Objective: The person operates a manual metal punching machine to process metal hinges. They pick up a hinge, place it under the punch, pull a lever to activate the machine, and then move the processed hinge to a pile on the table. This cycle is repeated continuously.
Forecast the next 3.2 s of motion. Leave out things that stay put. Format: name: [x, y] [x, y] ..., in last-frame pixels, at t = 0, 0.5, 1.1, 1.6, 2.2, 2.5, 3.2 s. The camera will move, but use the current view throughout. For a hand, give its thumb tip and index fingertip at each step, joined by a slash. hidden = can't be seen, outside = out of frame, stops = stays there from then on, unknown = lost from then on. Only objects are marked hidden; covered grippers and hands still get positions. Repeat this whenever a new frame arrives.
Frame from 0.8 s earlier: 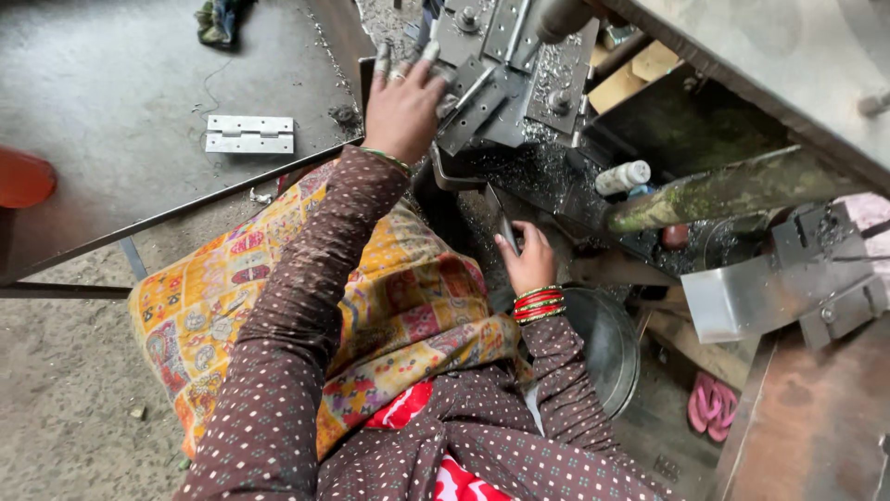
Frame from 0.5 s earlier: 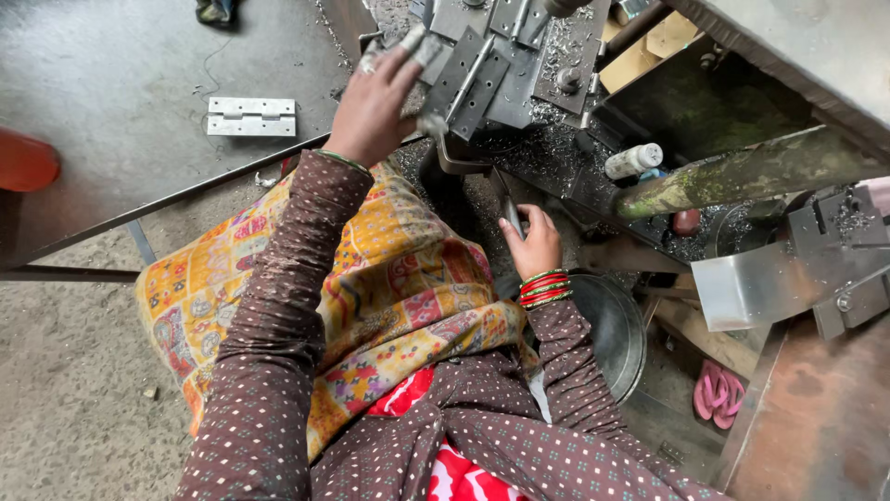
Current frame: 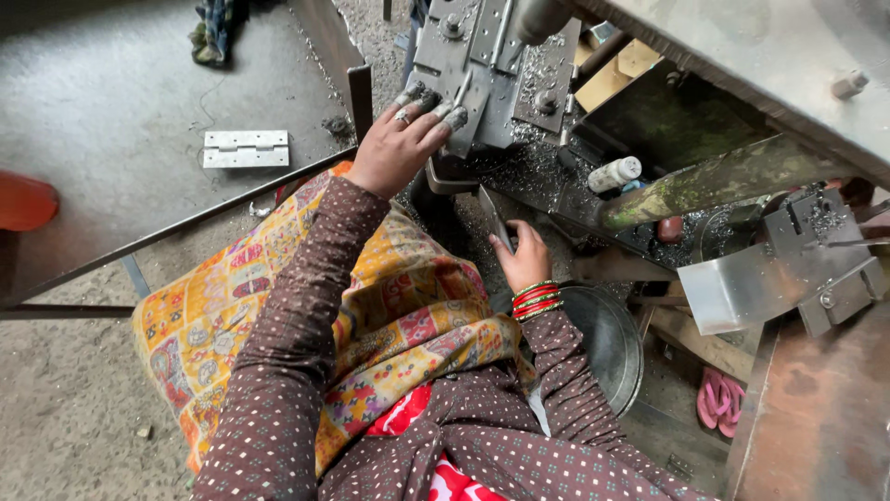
steel butt hinge with punched holes: [458, 103] [441, 67] [447, 44] [446, 13] [411, 34] [342, 61] [110, 421]
left hand: [435, 134]/[448, 116] [414, 57]/[427, 22] [428, 41]/[433, 12] [418, 30]/outside [395, 21]/outside [286, 59]/[273, 35] [109, 446]/[76, 458]
right hand: [492, 234]/[509, 222] [495, 235]/[511, 224] [494, 234]/[511, 223] [496, 231]/[512, 219] [494, 229]/[514, 213] [497, 229]/[516, 217] [325, 198]/[322, 179]

